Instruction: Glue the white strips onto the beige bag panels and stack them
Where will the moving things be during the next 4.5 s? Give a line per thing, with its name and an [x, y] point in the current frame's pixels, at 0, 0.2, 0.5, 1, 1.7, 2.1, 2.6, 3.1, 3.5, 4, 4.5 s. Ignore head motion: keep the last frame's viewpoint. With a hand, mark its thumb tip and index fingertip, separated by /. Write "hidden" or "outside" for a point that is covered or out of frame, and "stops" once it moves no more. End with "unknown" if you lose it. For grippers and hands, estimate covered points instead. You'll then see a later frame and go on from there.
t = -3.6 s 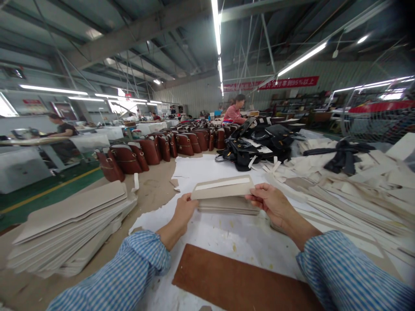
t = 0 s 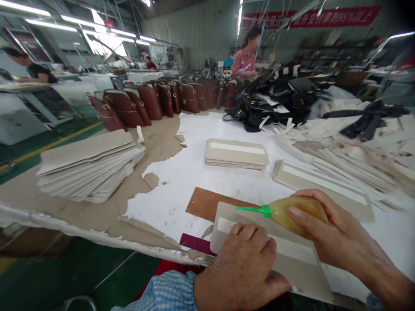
yellow glue bottle with green nozzle: [295, 213] [279, 209] [264, 204] [257, 202] [249, 197] [248, 196] [257, 195] [253, 195] [258, 195] [267, 197] [274, 199]
right hand: [288, 207]/[292, 203] [272, 202]/[278, 196] [258, 199]/[261, 193] [249, 197]/[254, 194] [245, 191]/[255, 198] [243, 190]/[252, 195] [252, 189]/[262, 194] [247, 188]/[255, 192] [251, 187]/[258, 191] [260, 189]/[269, 193] [267, 190]/[274, 194]

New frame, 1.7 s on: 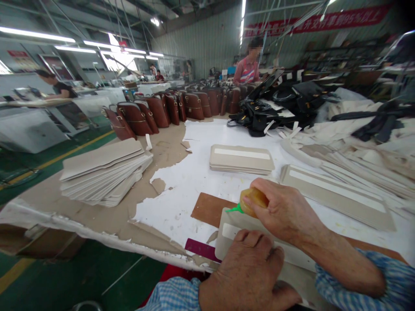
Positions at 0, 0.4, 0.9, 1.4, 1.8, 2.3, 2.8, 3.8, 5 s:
yellow glue bottle with green nozzle: [253, 202] [253, 201] [261, 200] [257, 200] [263, 201] [272, 202] [279, 204] [330, 218] [382, 240]
left hand: [304, 301]/[281, 258] [306, 303]/[281, 257] [305, 300]/[280, 260] [303, 300]/[281, 260] [303, 299]/[281, 261] [302, 297]/[280, 263] [303, 297]/[280, 260] [296, 291]/[282, 256] [293, 290]/[281, 252]
right hand: [249, 196]/[260, 203] [248, 195]/[257, 200] [257, 194]/[267, 199] [251, 193]/[260, 198] [255, 192]/[263, 196] [265, 194]/[274, 198] [272, 196]/[280, 200] [319, 206]/[329, 213] [368, 223]/[370, 232]

